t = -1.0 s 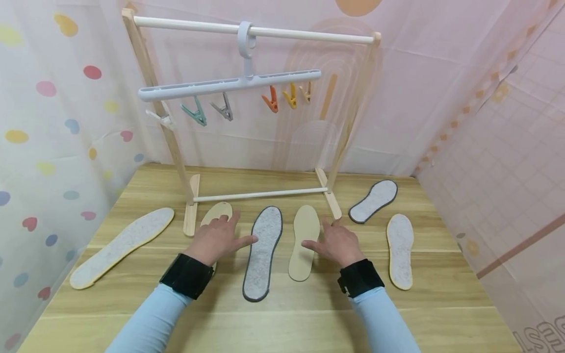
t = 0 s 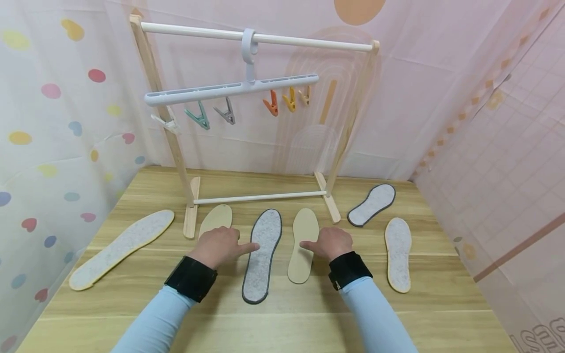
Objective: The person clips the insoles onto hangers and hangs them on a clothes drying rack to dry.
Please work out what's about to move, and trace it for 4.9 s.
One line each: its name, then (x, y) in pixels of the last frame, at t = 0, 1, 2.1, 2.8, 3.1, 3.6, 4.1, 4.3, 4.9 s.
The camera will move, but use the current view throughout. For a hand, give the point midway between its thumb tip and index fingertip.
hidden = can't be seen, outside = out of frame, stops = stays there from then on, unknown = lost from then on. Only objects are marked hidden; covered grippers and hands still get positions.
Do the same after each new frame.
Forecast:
right hand: (299, 247) (294, 242) (297, 243) (298, 244) (298, 242) (297, 244) (297, 240) (298, 239) (299, 233)

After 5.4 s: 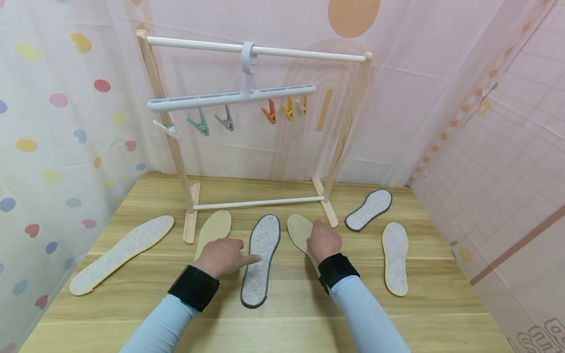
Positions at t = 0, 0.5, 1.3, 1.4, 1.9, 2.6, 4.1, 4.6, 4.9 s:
beige insole: (308, 249) (311, 246) (310, 242) (309, 241) (308, 237) (305, 234) (301, 230) (300, 227) (300, 225)
left hand: (238, 255) (239, 255) (239, 255) (239, 255) (239, 256) (238, 255) (230, 249) (228, 243) (224, 239)
right hand: (301, 234) (304, 230) (300, 227) (300, 226) (297, 222) (295, 218) (291, 215) stops

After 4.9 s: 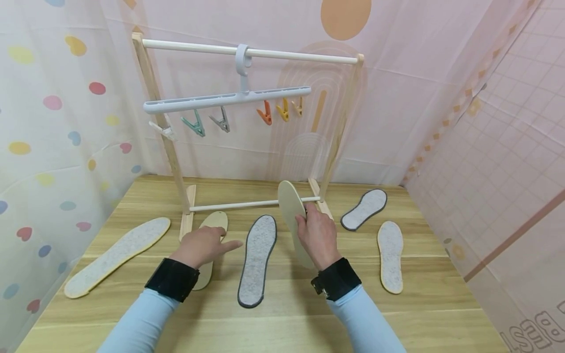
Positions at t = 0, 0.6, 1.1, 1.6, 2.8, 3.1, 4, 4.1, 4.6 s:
beige insole: (296, 225) (294, 221) (290, 218) (286, 215) (279, 212) (280, 212) (281, 214) (281, 214) (276, 217)
left hand: (221, 240) (210, 227) (198, 214) (185, 195) (150, 140) (148, 130) (152, 125) (155, 125) (162, 125)
right hand: (286, 211) (284, 207) (281, 207) (276, 204) (270, 202) (271, 202) (272, 203) (272, 203) (268, 207)

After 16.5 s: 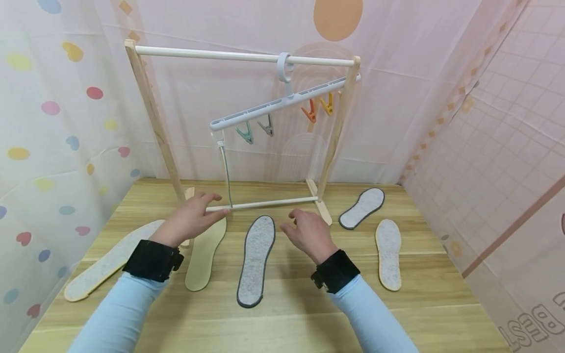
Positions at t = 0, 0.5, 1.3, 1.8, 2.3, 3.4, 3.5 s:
left hand: (213, 204) (216, 226) (219, 243) (220, 247) stops
right hand: (273, 220) (283, 231) (313, 253) (331, 250) (349, 249) (376, 243) (377, 242)

